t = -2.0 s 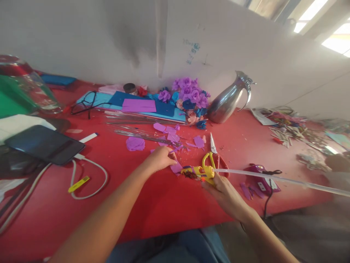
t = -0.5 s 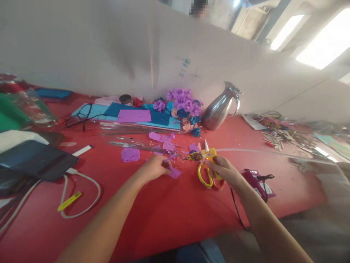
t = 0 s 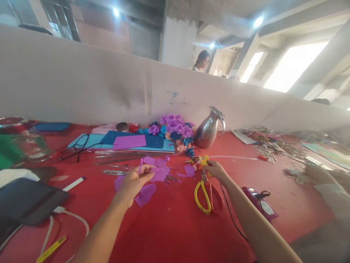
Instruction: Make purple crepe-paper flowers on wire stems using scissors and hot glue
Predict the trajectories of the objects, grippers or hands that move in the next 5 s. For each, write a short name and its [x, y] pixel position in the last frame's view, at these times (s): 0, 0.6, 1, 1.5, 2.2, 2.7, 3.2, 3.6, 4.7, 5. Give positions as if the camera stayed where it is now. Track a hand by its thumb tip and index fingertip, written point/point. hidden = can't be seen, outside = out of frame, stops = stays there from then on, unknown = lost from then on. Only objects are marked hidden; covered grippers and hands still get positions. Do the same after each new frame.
wire stem with purple paper bud: [142, 165] [156, 175] [155, 163] [165, 165] [170, 164] [169, 164] [169, 164] [168, 166] [159, 165] [159, 166]
purple crepe-paper petal: [159, 173] [162, 178] [168, 168] [173, 165] [172, 168] [171, 168] [171, 168] [172, 169] [163, 163] [163, 164]
left hand: [155, 173]/[156, 171] [164, 182]/[163, 173] [154, 168]/[157, 171] [167, 172]/[163, 177] [168, 174]/[164, 176] [168, 174]/[164, 175] [166, 174]/[165, 177] [167, 174]/[166, 178] [158, 171]/[157, 173] [159, 172]/[157, 174]
right hand: [203, 167]/[206, 170] [169, 181]/[164, 182] [172, 165]/[170, 169] [176, 162]/[175, 164] [175, 164]/[172, 166] [174, 164]/[172, 167] [175, 167]/[173, 167] [172, 171]/[173, 173] [159, 180]/[157, 184] [157, 181]/[156, 185]

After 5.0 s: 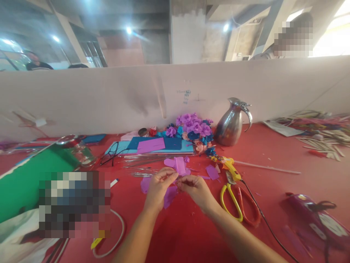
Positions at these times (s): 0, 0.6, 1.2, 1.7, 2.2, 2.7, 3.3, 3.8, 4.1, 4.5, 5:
wire stem with purple paper bud: [178, 169] [177, 169] [177, 171] [176, 173] [176, 173] stops
purple crepe-paper petal: [181, 166] [182, 167] [181, 169] [180, 170] [179, 170] [177, 170] [174, 170] hidden hidden hidden hidden
left hand: [178, 175]/[177, 176] [179, 176]/[177, 179] [179, 179]/[177, 182] [179, 182]/[177, 187] [179, 183]/[177, 188] [179, 181]/[178, 185] [177, 182]/[176, 180] [178, 183]/[180, 181] [178, 184]/[178, 182] [180, 181]/[176, 180] [182, 179]/[177, 184]
right hand: [177, 184]/[176, 188] [178, 188]/[176, 192] [175, 190]/[175, 193] [176, 193]/[175, 194] [177, 195]/[176, 195] [176, 191]/[177, 194] [177, 191]/[176, 193] [176, 193]/[176, 195] [177, 193]/[177, 196] [176, 190]/[174, 191] [177, 187]/[175, 192]

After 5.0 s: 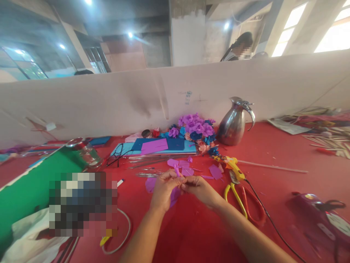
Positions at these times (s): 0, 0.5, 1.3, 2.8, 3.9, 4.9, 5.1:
yellow hot glue gun: [232, 164] [232, 164] [232, 164] [233, 151] [202, 167] stops
wire stem with purple paper bud: [177, 172] [179, 171] [180, 167] [177, 163] stops
left hand: [186, 178]/[180, 183] [183, 178]/[182, 180] [180, 175]/[182, 172] [175, 171]/[175, 170] [178, 171]/[176, 171] stops
right hand: [180, 186]/[179, 191] [181, 185]/[180, 189] [183, 180]/[182, 184] [224, 162]/[226, 163] [201, 174]/[201, 175] [201, 174]/[201, 176] [202, 174]/[203, 177]

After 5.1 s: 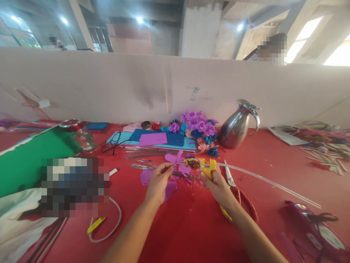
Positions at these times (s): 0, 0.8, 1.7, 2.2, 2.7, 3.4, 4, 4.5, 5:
yellow hot glue gun: [203, 165] [204, 166] [202, 166] [203, 166] [204, 166] [206, 165] [219, 160] [212, 164] [202, 168]
wire stem with purple paper bud: [178, 159] [179, 159] [179, 158] [179, 159] [179, 161] [179, 162] [168, 160] [171, 155] [177, 158]
right hand: [200, 172]/[200, 176] [199, 173]/[198, 173] [199, 173]/[202, 179] [198, 173]/[204, 181] [199, 173]/[199, 172] [201, 173]/[201, 170] [212, 167]/[211, 172] [207, 170]/[206, 176] [199, 176]/[200, 181]

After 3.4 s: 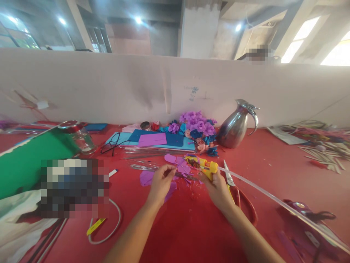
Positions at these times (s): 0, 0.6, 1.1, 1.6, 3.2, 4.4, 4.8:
yellow hot glue gun: [205, 165] [217, 160] [210, 164] [201, 169] [211, 162] [225, 166] [225, 166]
wire stem with purple paper bud: [178, 162] [167, 161] [170, 155] [176, 158] [173, 157] [158, 151] [165, 154]
left hand: [177, 170]/[176, 170] [173, 167]/[170, 168] [174, 167]/[170, 167] [178, 170]/[175, 170] [174, 168]/[171, 167] [160, 162]/[156, 163] [164, 165]/[162, 166]
right hand: [200, 173]/[200, 170] [211, 167]/[210, 172] [206, 170]/[205, 176] [198, 176]/[199, 181] [207, 165]/[209, 175] [181, 186]/[175, 186] [182, 181]/[181, 182]

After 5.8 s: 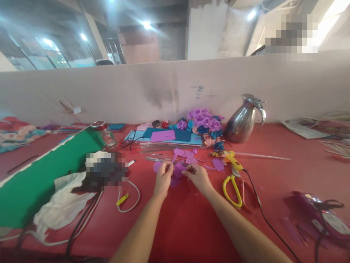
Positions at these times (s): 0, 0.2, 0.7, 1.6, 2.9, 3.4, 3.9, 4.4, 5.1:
wire stem with purple paper bud: [174, 157] [172, 158] [171, 165] [165, 164] [183, 156] [188, 157] [187, 160] [179, 158] [181, 158]
purple crepe-paper petal: [179, 170] [180, 170] [180, 169] [184, 166] [189, 161] [187, 163] [191, 159] [179, 153] [180, 154]
left hand: [174, 165]/[173, 168] [176, 165]/[174, 166] [177, 168]/[176, 170] [174, 166]/[173, 163] [183, 164]/[180, 168] [187, 167]/[186, 171] [189, 167]/[187, 172] [181, 165]/[180, 164] [183, 166]/[182, 162]
right hand: [184, 171]/[186, 173] [184, 171]/[187, 173] [183, 175]/[186, 177] [189, 165]/[188, 166] [189, 163]/[191, 163] [189, 163]/[191, 165] [190, 163]/[193, 163] [187, 165]/[185, 165] [183, 169]/[180, 169]

